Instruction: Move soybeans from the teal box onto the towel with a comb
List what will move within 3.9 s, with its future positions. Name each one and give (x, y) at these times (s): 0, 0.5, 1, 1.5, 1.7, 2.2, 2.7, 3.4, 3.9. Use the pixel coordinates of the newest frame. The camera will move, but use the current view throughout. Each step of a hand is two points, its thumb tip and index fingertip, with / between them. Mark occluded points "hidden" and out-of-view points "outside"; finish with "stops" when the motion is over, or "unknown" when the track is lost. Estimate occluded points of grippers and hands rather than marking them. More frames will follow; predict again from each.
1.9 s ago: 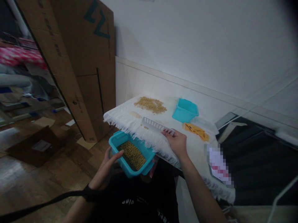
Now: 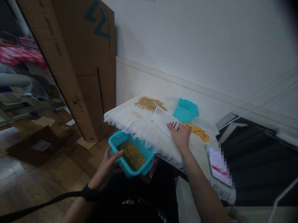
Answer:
white plastic comb: (164, 121) (160, 122) (151, 134) (182, 123) (179, 122) (155, 116) (145, 111) (142, 109) (140, 120)
left hand: (124, 149)/(117, 143) (123, 149)/(116, 143) (122, 149)/(117, 142) (125, 150)/(116, 143) (124, 149)/(113, 143) (121, 148)/(112, 142) (118, 146)/(112, 142) (117, 146)/(108, 143) (117, 146)/(111, 142)
right hand: (169, 123)/(169, 127) (165, 126)/(166, 130) (159, 138)/(158, 137) (184, 128)/(184, 133) (178, 128)/(179, 132) (157, 125)/(157, 128) (147, 118)/(148, 122) (145, 114)/(146, 117) (146, 120)/(148, 121)

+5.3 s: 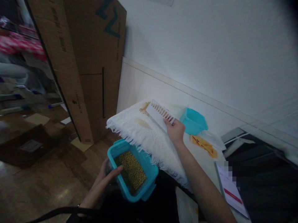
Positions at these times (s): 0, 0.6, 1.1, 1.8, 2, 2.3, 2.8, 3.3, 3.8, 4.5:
white plastic comb: (160, 115) (151, 108) (155, 112) (174, 108) (161, 107) (148, 107) (160, 114) (152, 114) (143, 110) (168, 113)
right hand: (165, 119)/(165, 121) (155, 110)/(154, 111) (160, 114)/(160, 114) (178, 111)/(181, 108) (167, 110)/(168, 104) (154, 110)/(154, 104) (166, 116)/(166, 112) (155, 122)/(153, 113) (148, 117)/(146, 110) (176, 115)/(175, 113)

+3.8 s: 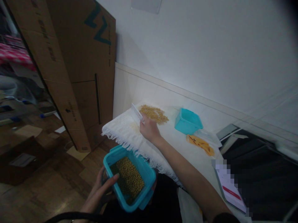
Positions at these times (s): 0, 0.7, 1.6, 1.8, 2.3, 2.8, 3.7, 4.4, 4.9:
teal plastic box with soybeans: (130, 177) (131, 177) (132, 178) (133, 178) (133, 178) (134, 179) (136, 180) (136, 181) (133, 179)
white plastic comb: (137, 115) (163, 115) (160, 120) (160, 122) (161, 124) (162, 128) (165, 131) (153, 117) (157, 126)
left hand: (119, 170)/(108, 162) (122, 170)/(111, 162) (121, 181)/(116, 163) (122, 184)/(118, 164) (123, 176)/(115, 163) (126, 173)/(115, 163) (127, 174)/(118, 165) (123, 175)/(117, 163) (122, 173)/(113, 164)
right hand: (143, 122)/(140, 114) (171, 117)/(170, 115) (172, 123)/(166, 120) (174, 125)/(167, 121) (176, 127)/(169, 126) (178, 132)/(169, 130) (181, 135)/(173, 134) (162, 119)/(159, 118) (170, 126)/(163, 125)

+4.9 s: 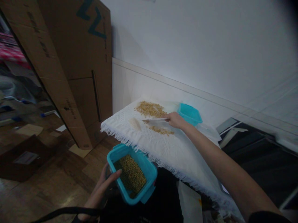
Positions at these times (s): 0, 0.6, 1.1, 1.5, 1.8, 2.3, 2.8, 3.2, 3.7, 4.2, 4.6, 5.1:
teal plastic box with soybeans: (132, 173) (131, 173) (129, 172) (129, 171) (131, 172) (133, 173) (135, 174) (139, 177) (152, 186) (151, 184) (150, 183) (149, 182)
white plastic comb: (156, 122) (163, 122) (153, 124) (161, 130) (170, 133) (188, 131) (175, 131) (179, 134) (190, 148) (189, 150) (188, 154) (187, 158)
left hand: (121, 168)/(113, 159) (121, 167)/(112, 159) (118, 166)/(110, 159) (120, 167)/(111, 159) (121, 167)/(112, 160) (126, 168)/(115, 160) (128, 169)/(117, 161) (130, 173)/(123, 163) (144, 179)/(135, 168) (143, 177)/(131, 166) (142, 177)/(130, 166) (141, 177)/(128, 165)
right hand: (168, 121)/(161, 120) (176, 123)/(169, 118) (158, 127)/(155, 122) (168, 133)/(165, 129) (176, 137)/(173, 131) (195, 134)/(193, 128) (182, 138)/(180, 138) (188, 140)/(187, 139) (199, 160)/(196, 159) (197, 161)/(195, 159) (196, 167)/(193, 163) (196, 172)/(195, 168)

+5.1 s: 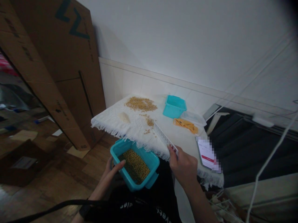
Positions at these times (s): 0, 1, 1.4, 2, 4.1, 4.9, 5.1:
teal plastic box with soybeans: (135, 164) (133, 162) (132, 162) (130, 161) (127, 159) stops
white plastic comb: (164, 139) (151, 131) (161, 141) (154, 143) (152, 135) (147, 145) (143, 145)
right hand: (170, 147)/(171, 146) (161, 139)/(160, 139) (167, 149)/(168, 148) (161, 153)/(160, 152) (159, 142)/(158, 141) (155, 151)/(149, 147) (154, 150)/(151, 148)

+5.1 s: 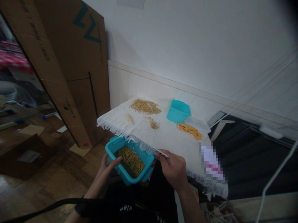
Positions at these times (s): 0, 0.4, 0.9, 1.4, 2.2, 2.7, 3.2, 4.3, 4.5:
white plastic comb: (148, 147) (169, 128) (167, 129) (167, 130) (164, 132) (165, 133) (162, 131) (151, 149) (161, 137)
right hand: (159, 153)/(155, 151) (178, 131)/(179, 136) (174, 132)/(176, 138) (174, 133)/(175, 137) (172, 136)/(172, 138) (172, 139)/(172, 142) (169, 135)/(171, 140) (162, 151)/(158, 150) (170, 142)/(168, 143)

